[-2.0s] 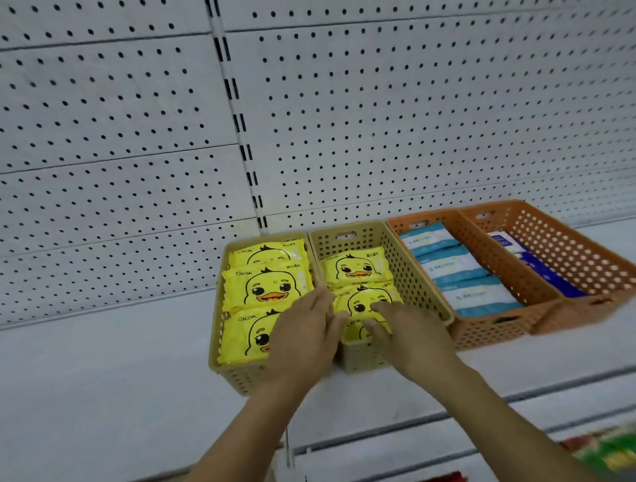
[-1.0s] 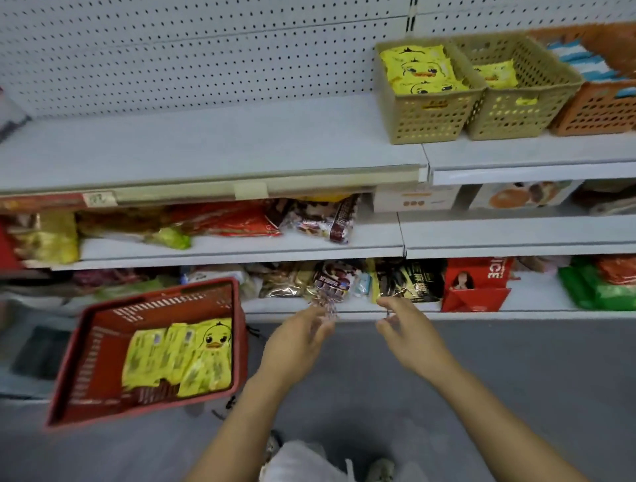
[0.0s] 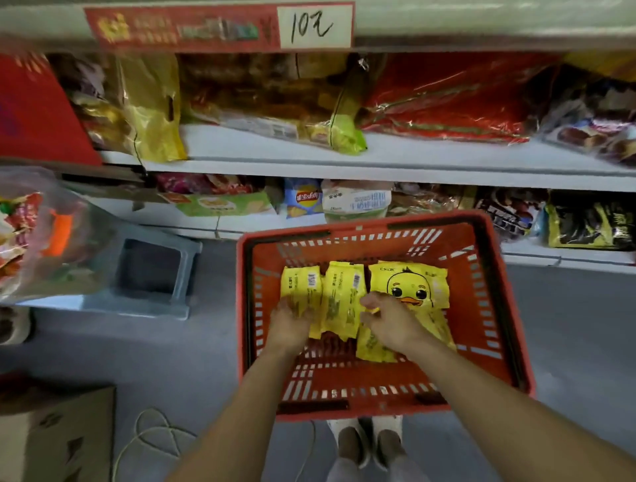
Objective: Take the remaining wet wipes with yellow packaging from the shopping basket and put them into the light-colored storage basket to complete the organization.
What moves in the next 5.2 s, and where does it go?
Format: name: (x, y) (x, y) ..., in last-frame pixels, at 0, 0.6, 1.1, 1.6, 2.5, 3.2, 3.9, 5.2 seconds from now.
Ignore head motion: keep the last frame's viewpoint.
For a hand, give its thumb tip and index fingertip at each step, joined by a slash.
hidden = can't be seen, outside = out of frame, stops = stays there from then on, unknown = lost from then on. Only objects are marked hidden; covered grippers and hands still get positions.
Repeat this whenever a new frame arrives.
yellow duck wet wipes pack: (343, 298) (329, 307) (318, 326) (401, 305) hidden hidden outside hidden
yellow duck wet wipes pack: (409, 285) (409, 285) (388, 282) (489, 325) hidden hidden outside hidden
left hand: (314, 307)/(293, 297) (324, 295)/(305, 294) (306, 299)/(309, 290) (512, 334)/(441, 282) unknown
right hand: (360, 311)/(358, 299) (345, 297)/(347, 274) (412, 313)/(417, 306) outside unknown

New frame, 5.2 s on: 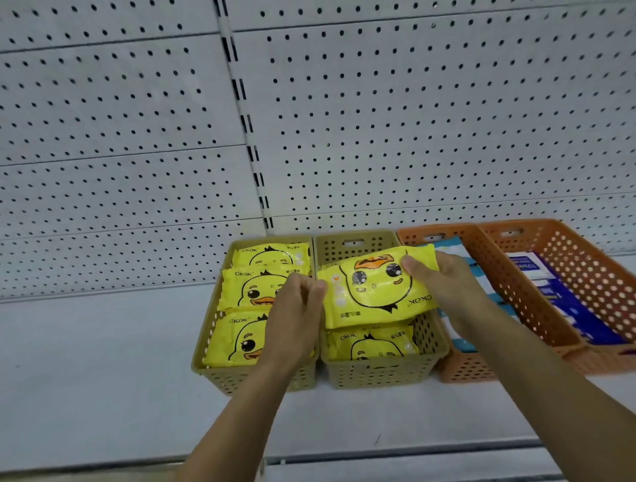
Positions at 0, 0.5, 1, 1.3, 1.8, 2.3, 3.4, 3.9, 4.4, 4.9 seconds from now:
yellow duck wet wipes pack: (378, 286) (363, 337) (355, 340) (374, 341) stops
left hand: (323, 277)/(319, 291) (365, 355)/(340, 301) (361, 355)/(328, 294) (324, 405)/(322, 356) outside outside outside outside outside outside
right hand: (402, 256)/(396, 263) (385, 324)/(384, 297) (355, 334)/(365, 337) (355, 401)/(358, 362) outside outside outside outside outside outside

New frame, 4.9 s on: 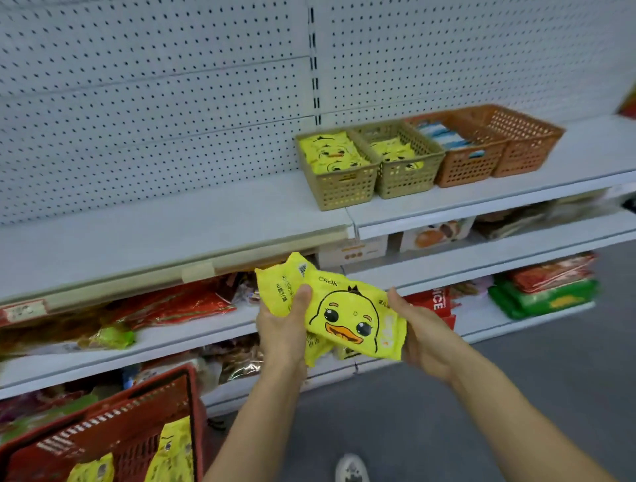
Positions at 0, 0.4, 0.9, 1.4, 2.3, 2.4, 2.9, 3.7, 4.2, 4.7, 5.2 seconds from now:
yellow duck wet wipes pack: (286, 293) (339, 191) (353, 141) (350, 120) (382, 99) (385, 103) (392, 137) (389, 145) (394, 149) stops
yellow duck wet wipes pack: (355, 316) (396, 207) (421, 118) (380, 133) hidden hidden hidden (383, 138) stops
left hand: (309, 288)/(301, 285) (354, 189)/(341, 184) (342, 119)/(340, 127) (338, 108)/(339, 115) (352, 90)/(358, 108) (356, 93)/(365, 100) (376, 144)/(364, 135) (389, 146)/(381, 145) (397, 178)/(393, 174) (361, 322)/(351, 315) (190, 448)/(188, 436)
right hand: (385, 292)/(365, 306) (422, 193)/(409, 202) (433, 100)/(436, 107) (388, 119)/(388, 122) (404, 72)/(401, 101) (406, 81)/(399, 106) (406, 121)/(412, 127) (391, 154)/(388, 146) (417, 179)/(408, 172) (397, 313)/(387, 302) (247, 401)/(242, 394)

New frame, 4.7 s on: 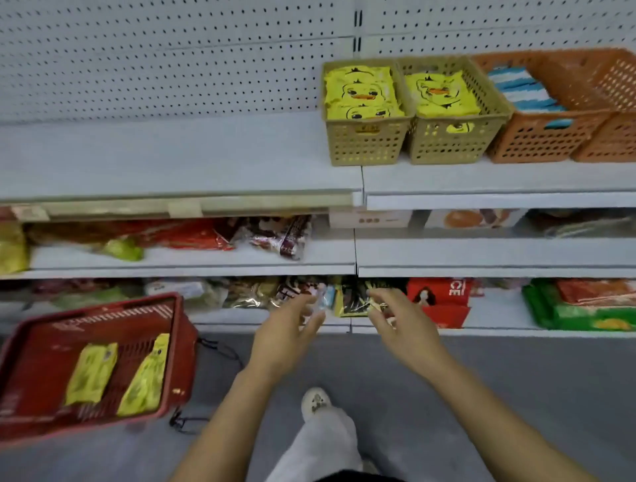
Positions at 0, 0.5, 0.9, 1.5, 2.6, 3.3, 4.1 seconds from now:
yellow duck wet wipes pack: hidden (134, 392) (134, 392) (136, 398) (41, 335) (279, 374) (409, 140)
yellow duck wet wipes pack: hidden hidden (93, 387) (154, 370) (78, 369) (365, 324) (456, 155)
left hand: (324, 311)/(320, 299) (132, 384)/(136, 371) (27, 406)/(38, 401) (141, 383)/(142, 380) (46, 337)/(56, 329) (258, 327)/(304, 321) (431, 118)/(420, 119)
right hand: (370, 311)/(364, 295) (193, 356)/(194, 347) (96, 388)/(105, 379) (136, 393)/(173, 351) (80, 335)/(67, 363) (359, 360)/(359, 336) (488, 137)/(479, 138)

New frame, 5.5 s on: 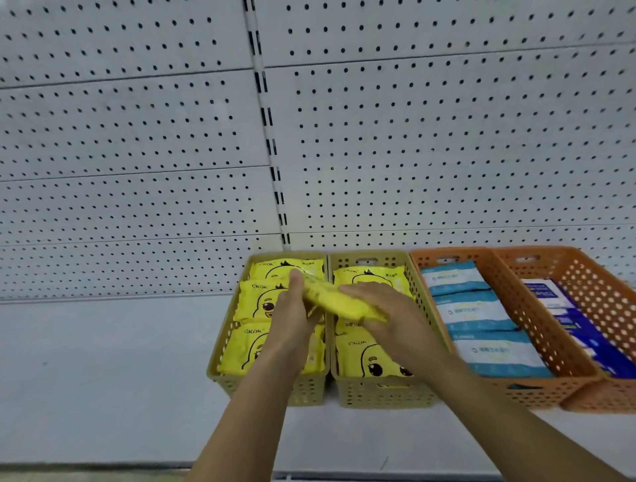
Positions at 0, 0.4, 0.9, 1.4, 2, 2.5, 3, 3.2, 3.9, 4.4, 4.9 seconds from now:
yellow duck wet wipes pack: (340, 300) (371, 275) (369, 268) (373, 274) stops
left hand: (295, 272)/(311, 285) (315, 255)/(319, 275) (350, 299)/(334, 282) (345, 323)/(333, 303) outside/(305, 455) outside outside outside outside outside outside
right hand: (351, 310)/(339, 289) (400, 259)/(388, 271) (382, 252)/(387, 257) (363, 299)/(367, 278) outside/(358, 470) outside outside outside outside outside outside

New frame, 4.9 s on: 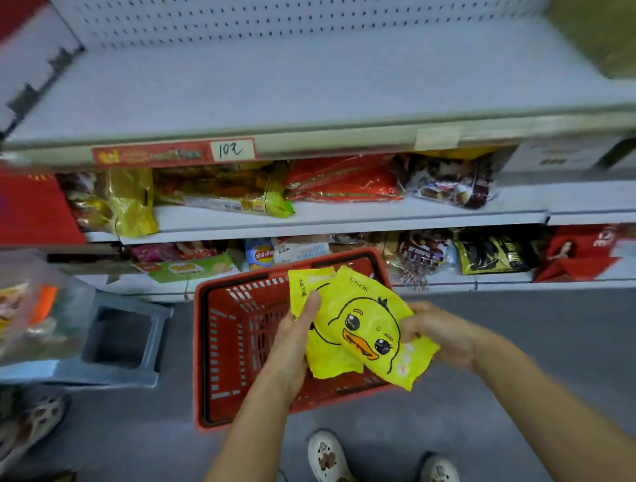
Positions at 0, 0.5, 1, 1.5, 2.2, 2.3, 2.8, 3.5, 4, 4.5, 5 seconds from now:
yellow duck wet wipes pack: (323, 328) (545, 300) outside outside outside outside outside outside outside outside outside
yellow duck wet wipes pack: (376, 326) (595, 285) outside outside outside outside outside outside stops
left hand: (326, 291)/(331, 297) (554, 257)/(531, 259) outside outside outside outside outside outside outside outside outside
right hand: (407, 344)/(382, 335) outside outside outside outside outside outside outside outside outside outside

